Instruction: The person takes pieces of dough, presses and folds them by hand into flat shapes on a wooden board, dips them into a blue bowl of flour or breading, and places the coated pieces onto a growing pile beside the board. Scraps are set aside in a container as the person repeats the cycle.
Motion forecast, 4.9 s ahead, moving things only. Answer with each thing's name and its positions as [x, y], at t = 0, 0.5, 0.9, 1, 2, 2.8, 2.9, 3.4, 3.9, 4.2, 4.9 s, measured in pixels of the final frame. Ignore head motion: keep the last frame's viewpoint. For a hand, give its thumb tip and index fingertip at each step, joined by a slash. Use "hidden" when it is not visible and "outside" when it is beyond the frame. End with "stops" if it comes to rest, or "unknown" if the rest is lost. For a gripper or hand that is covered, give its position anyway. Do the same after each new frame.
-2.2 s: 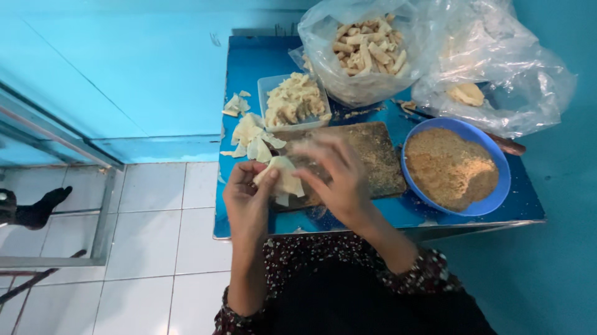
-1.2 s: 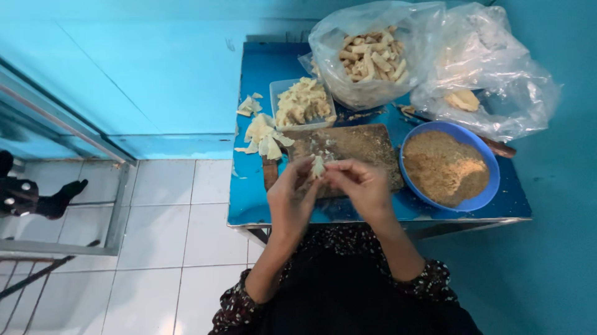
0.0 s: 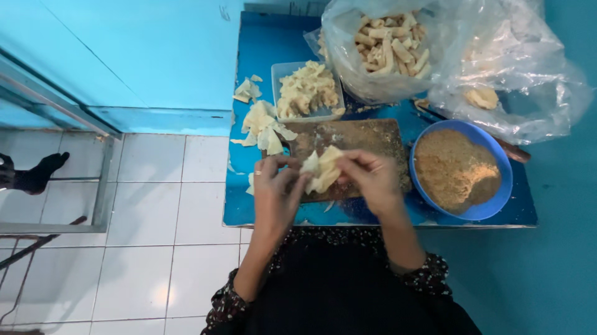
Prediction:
thin pale dough wrapper: [328, 167] [318, 166] [326, 155] [326, 155] [326, 155] hidden hidden hidden hidden hidden hidden
thin pale dough wrapper: [310, 167] [281, 168] [317, 161] [332, 168] [327, 169] [315, 164] [334, 160] stops
thin pale dough wrapper: [251, 183] [251, 183] [251, 183] [251, 183] [251, 183] [257, 162] [281, 170] [268, 156] [244, 162] [246, 161] [331, 178]
torn dough wrapper scrap: hidden hidden hidden hidden hidden hidden [274, 193] [273, 207] [293, 157] [280, 159] [245, 163]
left hand: [308, 176]/[299, 175] [278, 171]/[271, 167] [316, 174]/[293, 160] [318, 179]/[291, 148] [310, 170]/[306, 160] [258, 171]/[252, 168] [273, 169]/[267, 166] [257, 162]/[247, 157] [242, 167]/[226, 156] [240, 168]/[226, 166] [319, 182]/[310, 172]
right hand: [342, 160]/[337, 157] [333, 183]/[333, 154] [325, 181]/[333, 152] [336, 172]/[341, 148] [342, 168]/[345, 142] [340, 176]/[337, 159] [331, 175]/[327, 158] [288, 205]/[284, 186] [310, 160]/[307, 149] [271, 148]/[264, 133] [352, 179]/[350, 150]

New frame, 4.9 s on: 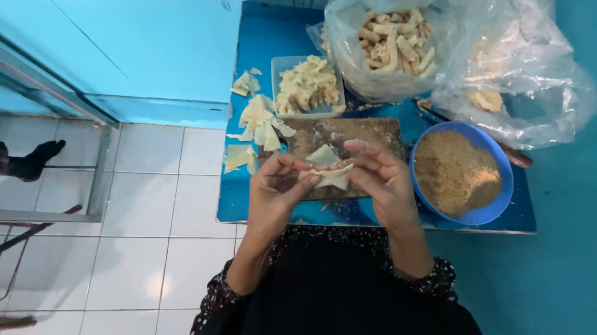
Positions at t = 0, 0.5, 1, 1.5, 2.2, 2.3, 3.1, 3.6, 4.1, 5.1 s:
thin pale dough wrapper: [328, 176] [333, 172] [340, 161] [332, 163] [316, 176] [313, 177] [334, 162] [324, 183] [326, 175] [332, 163]
left hand: [316, 180]/[307, 169] [324, 177]/[315, 164] [294, 155]/[303, 141] [318, 158]/[311, 133] [305, 172]/[305, 156] [302, 175]/[303, 158] [304, 179]/[308, 167] [308, 176]/[317, 171] [318, 182]/[327, 179] [325, 175]/[330, 173]
right hand: [350, 177]/[349, 148] [346, 161]/[354, 134] [371, 146]/[368, 124] [349, 168]/[359, 128] [351, 185]/[359, 174] [367, 174]/[375, 159] [335, 171]/[345, 141] [353, 177]/[368, 159] [340, 181]/[350, 163] [340, 175]/[355, 145]

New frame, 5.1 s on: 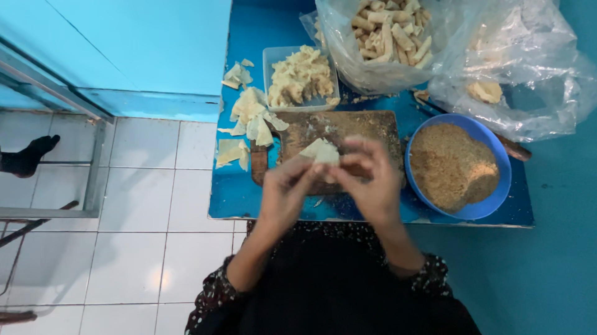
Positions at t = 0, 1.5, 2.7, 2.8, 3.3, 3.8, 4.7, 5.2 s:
left hand: [320, 169]/[325, 166] [331, 193]/[321, 171] [332, 217]/[325, 182] [330, 217]/[321, 184] [299, 196]/[287, 188] [301, 192]/[292, 188] [302, 192]/[298, 186] [300, 190]/[298, 186]
right hand: [335, 169]/[350, 138] [306, 109]/[306, 98] [417, 175]/[415, 151] [415, 178]/[414, 157] [341, 179]/[348, 164] [352, 187]/[340, 172] [347, 182]/[342, 170] [338, 182]/[345, 163]

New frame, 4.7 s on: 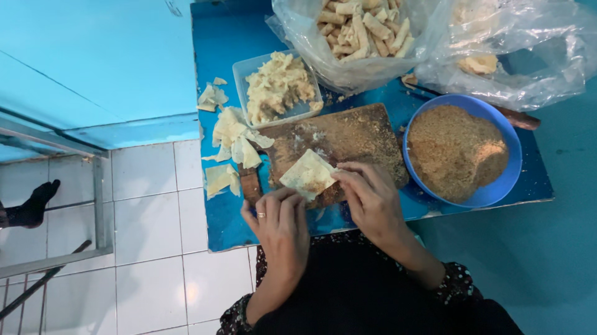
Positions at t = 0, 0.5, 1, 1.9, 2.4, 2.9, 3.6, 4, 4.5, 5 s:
thin pale dough wrapper: [309, 174] [309, 175] [309, 174] [308, 169] [308, 169] [307, 170] [305, 171] [305, 167] [306, 166] [311, 162]
left hand: [301, 201]/[296, 196] [299, 200]/[296, 197] [296, 203]/[299, 193] [315, 201]/[320, 182] [318, 199]/[325, 179] [315, 198]/[320, 178] [311, 205]/[312, 186] [312, 187]/[304, 183] [313, 185]/[310, 175] [310, 177]/[306, 176]
right hand: [346, 184]/[338, 172] [336, 184]/[340, 165] [326, 195]/[321, 185] [341, 182]/[340, 172] [340, 184]/[343, 162] [339, 179]/[344, 164] [329, 183]/[331, 166] [321, 181]/[321, 172] stops

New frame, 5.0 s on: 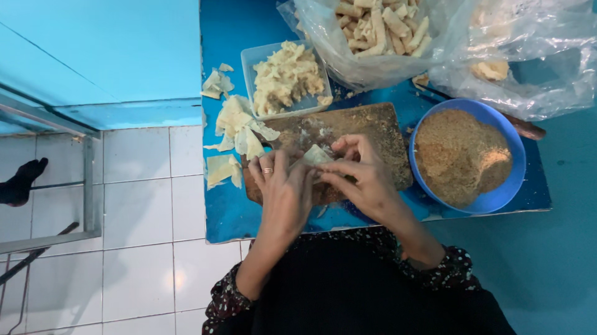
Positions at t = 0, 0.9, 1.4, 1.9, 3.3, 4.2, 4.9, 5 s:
thin pale dough wrapper: hidden hidden [320, 169] [320, 169] [309, 162] [315, 160] [314, 152] [312, 152]
thin pale dough wrapper: [316, 157] [311, 158] [316, 149] [342, 118] hidden hidden hidden hidden
left hand: [312, 172]/[309, 171] [306, 173]/[303, 149] [309, 172]/[300, 153] [308, 171]/[299, 156] [294, 177]/[289, 173] [299, 188]/[304, 171] [306, 162]/[299, 156] [304, 161]/[299, 152]
right hand: [327, 179]/[325, 166] [320, 158]/[323, 152] [318, 153]/[324, 136] [351, 121]/[355, 107] [317, 173]/[316, 158] [327, 178]/[325, 164] [319, 166]/[320, 158] [319, 161]/[321, 154]

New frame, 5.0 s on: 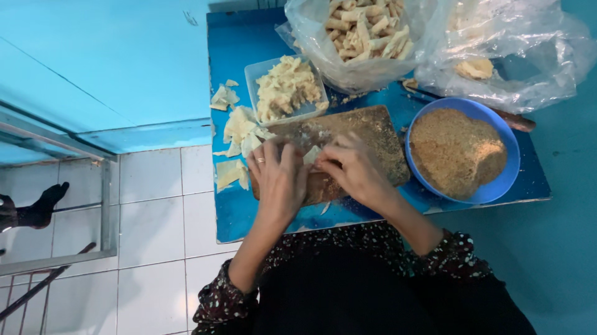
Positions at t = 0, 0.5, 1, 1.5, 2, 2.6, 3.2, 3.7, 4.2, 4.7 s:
stack of dough wrappers: [474, 69] [474, 69] [474, 69] [474, 69] [474, 69] [474, 69] [471, 67] [541, 86] [312, 160] [347, 130]
left hand: [307, 167]/[302, 159] [308, 176]/[306, 169] [307, 178]/[306, 168] [294, 170]/[286, 141] [295, 204]/[301, 173] [375, 193]/[371, 150] [275, 200]/[269, 182] [269, 188]/[265, 172] [302, 180]/[303, 162] [303, 184]/[295, 162]
right hand: [321, 166]/[322, 159] [323, 175]/[324, 165] [324, 175]/[326, 164] [312, 144]/[316, 135] [320, 161]/[323, 149] [498, 85]/[490, 79] [478, 48]/[490, 36] [565, 93]/[552, 87] [336, 165]/[332, 145] [346, 160]/[353, 137]

